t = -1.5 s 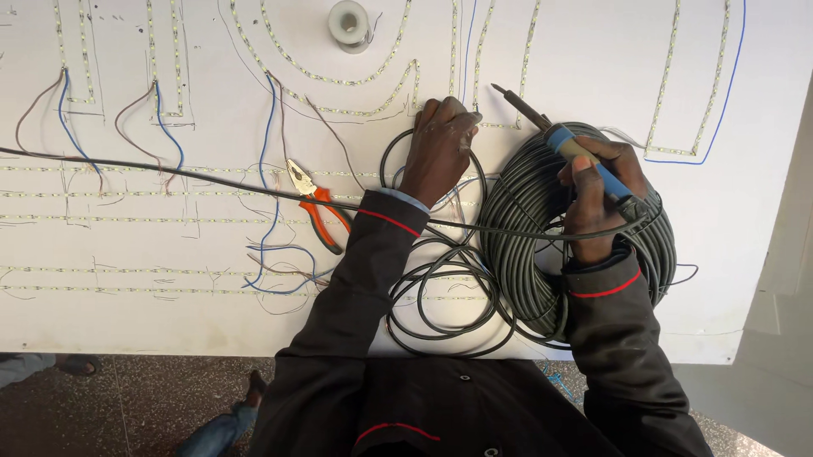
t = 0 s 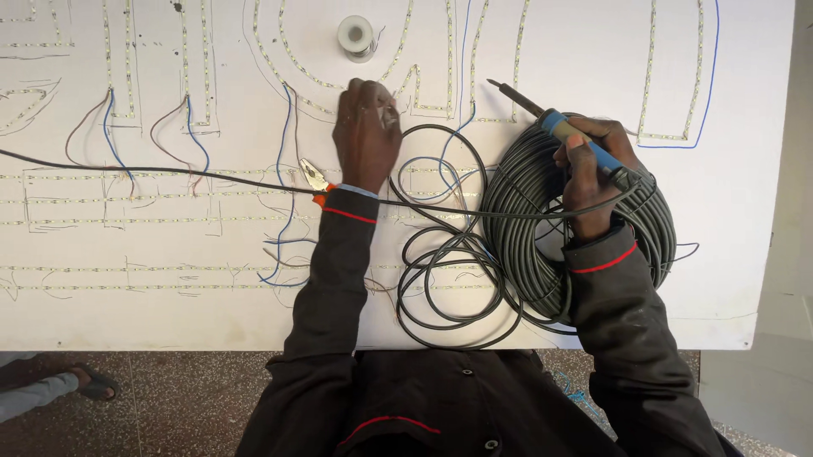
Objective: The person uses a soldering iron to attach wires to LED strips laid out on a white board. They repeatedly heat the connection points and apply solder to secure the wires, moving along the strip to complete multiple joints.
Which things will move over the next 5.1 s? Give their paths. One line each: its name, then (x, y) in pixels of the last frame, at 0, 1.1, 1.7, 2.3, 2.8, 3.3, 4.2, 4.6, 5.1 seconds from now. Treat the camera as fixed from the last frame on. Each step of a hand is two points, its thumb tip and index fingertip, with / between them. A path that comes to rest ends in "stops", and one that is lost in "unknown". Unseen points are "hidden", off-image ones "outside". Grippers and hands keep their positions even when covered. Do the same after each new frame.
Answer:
blue-handled soldering iron: (559, 127) (546, 120) (543, 120) stops
short brown wire: (389, 121) (471, 108) stops
left hand: (384, 103)/(381, 104) (462, 109)/(458, 115) (460, 112)/(460, 114) (463, 111)/(460, 111) (461, 109)/(460, 111) (462, 111)/(461, 114) (461, 109)/(461, 112) (456, 114)/(456, 115) (457, 115)/(457, 116)
right hand: (577, 133)/(572, 126) (562, 122)/(565, 109) (560, 124)/(556, 117) stops

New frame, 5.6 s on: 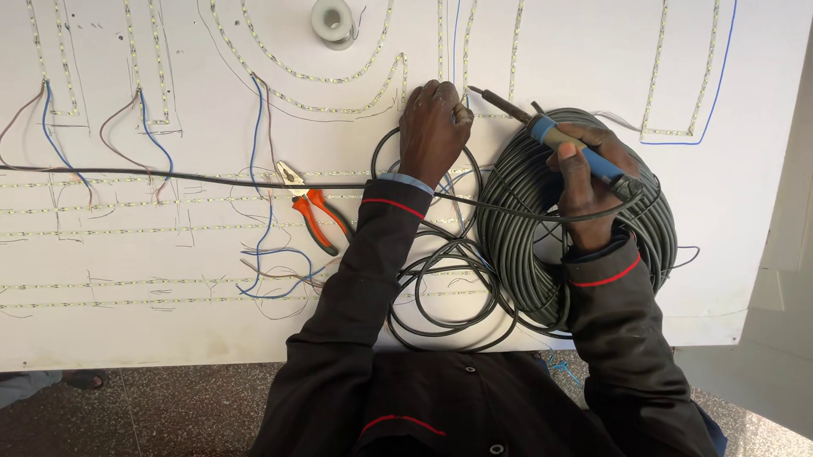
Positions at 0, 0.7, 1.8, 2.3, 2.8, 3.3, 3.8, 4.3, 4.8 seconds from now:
blue-handled soldering iron: (546, 131) (545, 131) (551, 130) (621, 118) (510, 177) (402, 199) (316, 236) (288, 328) (396, 318)
short brown wire: (462, 105) (463, 105) (462, 105) (453, 116) (446, 119) stops
left hand: (449, 113)/(449, 114) (448, 114)/(448, 113) (448, 117)/(454, 110) (444, 133)/(448, 115) (442, 184)/(451, 178) (411, 221)/(433, 222) (324, 264)/(355, 247) (318, 346)/(321, 337) (363, 340)/(394, 289)
right hand: (568, 139)/(562, 129) (568, 142)/(563, 130) (572, 146)/(567, 130) (617, 178)/(614, 127) (503, 225)/(519, 187) (416, 250)/(419, 215) (487, 280)/(554, 248) (473, 299)/(518, 275) (369, 349)/(372, 328)

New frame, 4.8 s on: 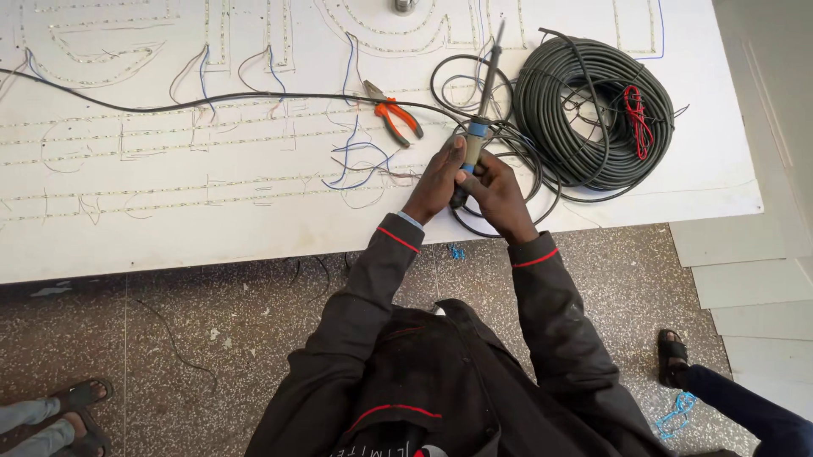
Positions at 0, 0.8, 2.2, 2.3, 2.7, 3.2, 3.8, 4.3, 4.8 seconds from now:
blue-handled soldering iron: (478, 131) (470, 71) (460, 52) (452, 55) (431, 60) (432, 73) (443, 92) (476, 80) (485, 68)
orange-handled pliers: (386, 108) (387, 102) (431, 87) (424, 90) (405, 91) (409, 101) (421, 111) (447, 94) (451, 86)
bunch of short blue and brown wires: (362, 165) (362, 165) (362, 165) (362, 165) (376, 155) (364, 145) (351, 117) (407, 152) (350, 90)
left hand: (458, 133)/(470, 125) (390, 139)/(396, 134) (377, 178)/(362, 113) (376, 186)/(368, 118) (362, 160)/(371, 129) (341, 146)/(359, 135) (346, 97)/(350, 98) (401, 164)/(413, 166) (349, 102)/(357, 88)
right hand: (456, 170)/(456, 158) (452, 92)/(452, 97) (436, 96)/(446, 79) (430, 98)/(438, 82) (411, 105)/(413, 84) (414, 115)/(417, 97) (424, 127)/(427, 113) (449, 110)/(454, 98) (453, 98)/(463, 87)

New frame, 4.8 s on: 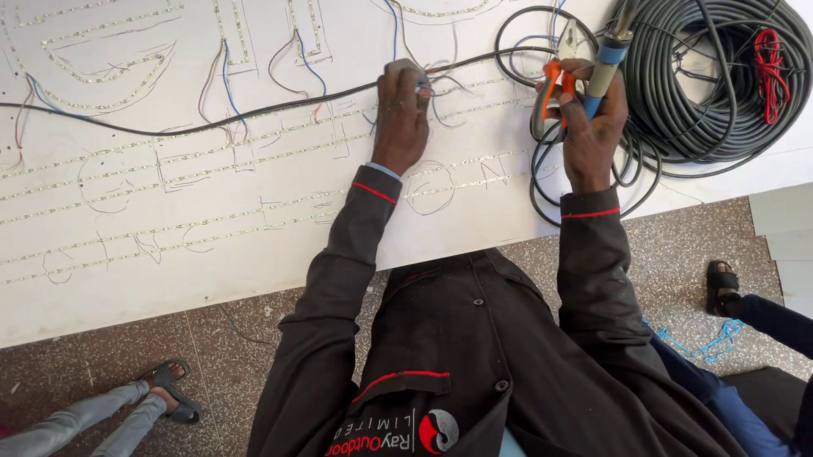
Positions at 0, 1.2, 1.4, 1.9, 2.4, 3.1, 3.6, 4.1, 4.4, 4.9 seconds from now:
blue-handled soldering iron: (611, 53) (496, 11) outside outside outside (232, 136) (210, 233) (120, 298) (52, 278) outside
orange-handled pliers: (558, 76) (372, 17) outside outside outside (215, 140) (194, 210) (109, 295) (41, 287) outside
spool of solder wire: outside outside outside outside outside (262, 146) (237, 207) (152, 294) (103, 277) outside
bunch of short blue and brown wires: (422, 89) (343, 8) outside outside outside (197, 125) (168, 195) (85, 283) (16, 275) outside
left hand: (419, 102)/(429, 85) outside/(372, 14) outside outside outside (231, 142)/(236, 131) (199, 218)/(216, 192) (122, 307)/(133, 272) (48, 296)/(70, 260) outside
right hand: (562, 93)/(578, 79) (466, 42)/(474, 48) outside outside outside (216, 163)/(224, 154) (192, 262)/(203, 250) (109, 321)/(120, 311) (45, 304)/(58, 289) outside

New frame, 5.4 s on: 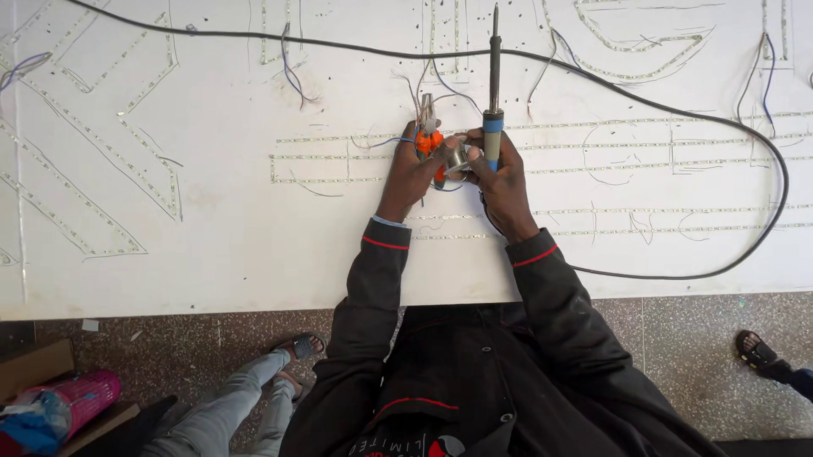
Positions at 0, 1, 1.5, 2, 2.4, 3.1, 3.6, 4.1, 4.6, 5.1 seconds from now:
blue-handled soldering iron: (493, 124) (390, 106) (311, 150) (319, 159) (337, 155) (349, 160) (369, 154) (415, 152) (433, 150) (430, 153)
orange-handled pliers: (428, 141) (302, 141) (222, 144) (204, 157) (208, 168) (193, 170) (193, 170) (193, 170) (193, 170) (228, 181)
spool of solder wire: (457, 157) (380, 152) (334, 192) (344, 194) (351, 185) (351, 178) (352, 179) (350, 181) (359, 179) (359, 179)
bunch of short blue and brown wires: (406, 129) (247, 128) (174, 142) (174, 185) (208, 211) (119, 216) stops
left hand: (460, 146)/(439, 128) (335, 152)/(334, 142) (251, 149)/(244, 139) (245, 162)/(243, 146) (264, 203)/(272, 162) (319, 205)/(320, 177) (324, 204)/(323, 177) (322, 205)/(321, 177) (303, 212)/(292, 160) (266, 184)/(253, 168)
right hand: (469, 150)/(471, 136) (377, 128)/(376, 126) (297, 166)/(307, 163) (304, 184)/(313, 181) (322, 184)/(329, 175) (328, 187)/(343, 172) (339, 190)/(355, 164) (375, 183)/(396, 159) (389, 173)/(413, 154) (392, 175)/(410, 157)

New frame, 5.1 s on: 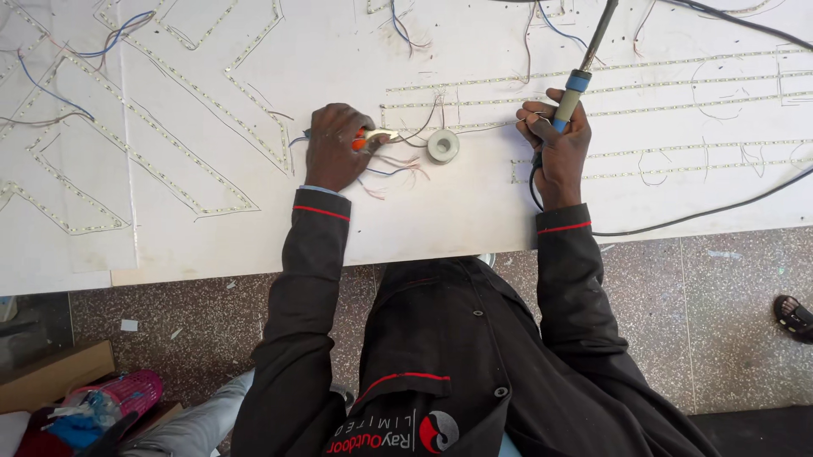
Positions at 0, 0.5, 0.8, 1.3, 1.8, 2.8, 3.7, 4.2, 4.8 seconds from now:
blue-handled soldering iron: (577, 84) (596, 81) (609, 80) (595, 70) (599, 74) (643, 66) (598, 72) (612, 70) (618, 71)
orange-handled pliers: (357, 140) (322, 136) stops
bunch of short blue and brown wires: (384, 163) (384, 163) (348, 147) (329, 154) stops
left hand: (389, 142)/(372, 128) (402, 136)/(394, 122) (415, 140)/(412, 140) (438, 110)/(443, 85) (533, 125)/(534, 106) (490, 129)/(488, 127) (445, 131)/(432, 138) (436, 109)/(430, 117) (521, 128)/(509, 135)
right hand: (530, 115)/(550, 93) (546, 116)/(567, 92) (557, 114)/(577, 90) (552, 107)/(567, 86) (553, 112)/(567, 88) (609, 93)/(621, 76) (566, 101)/(572, 86) (580, 100)/(585, 84) (597, 91)/(600, 113)

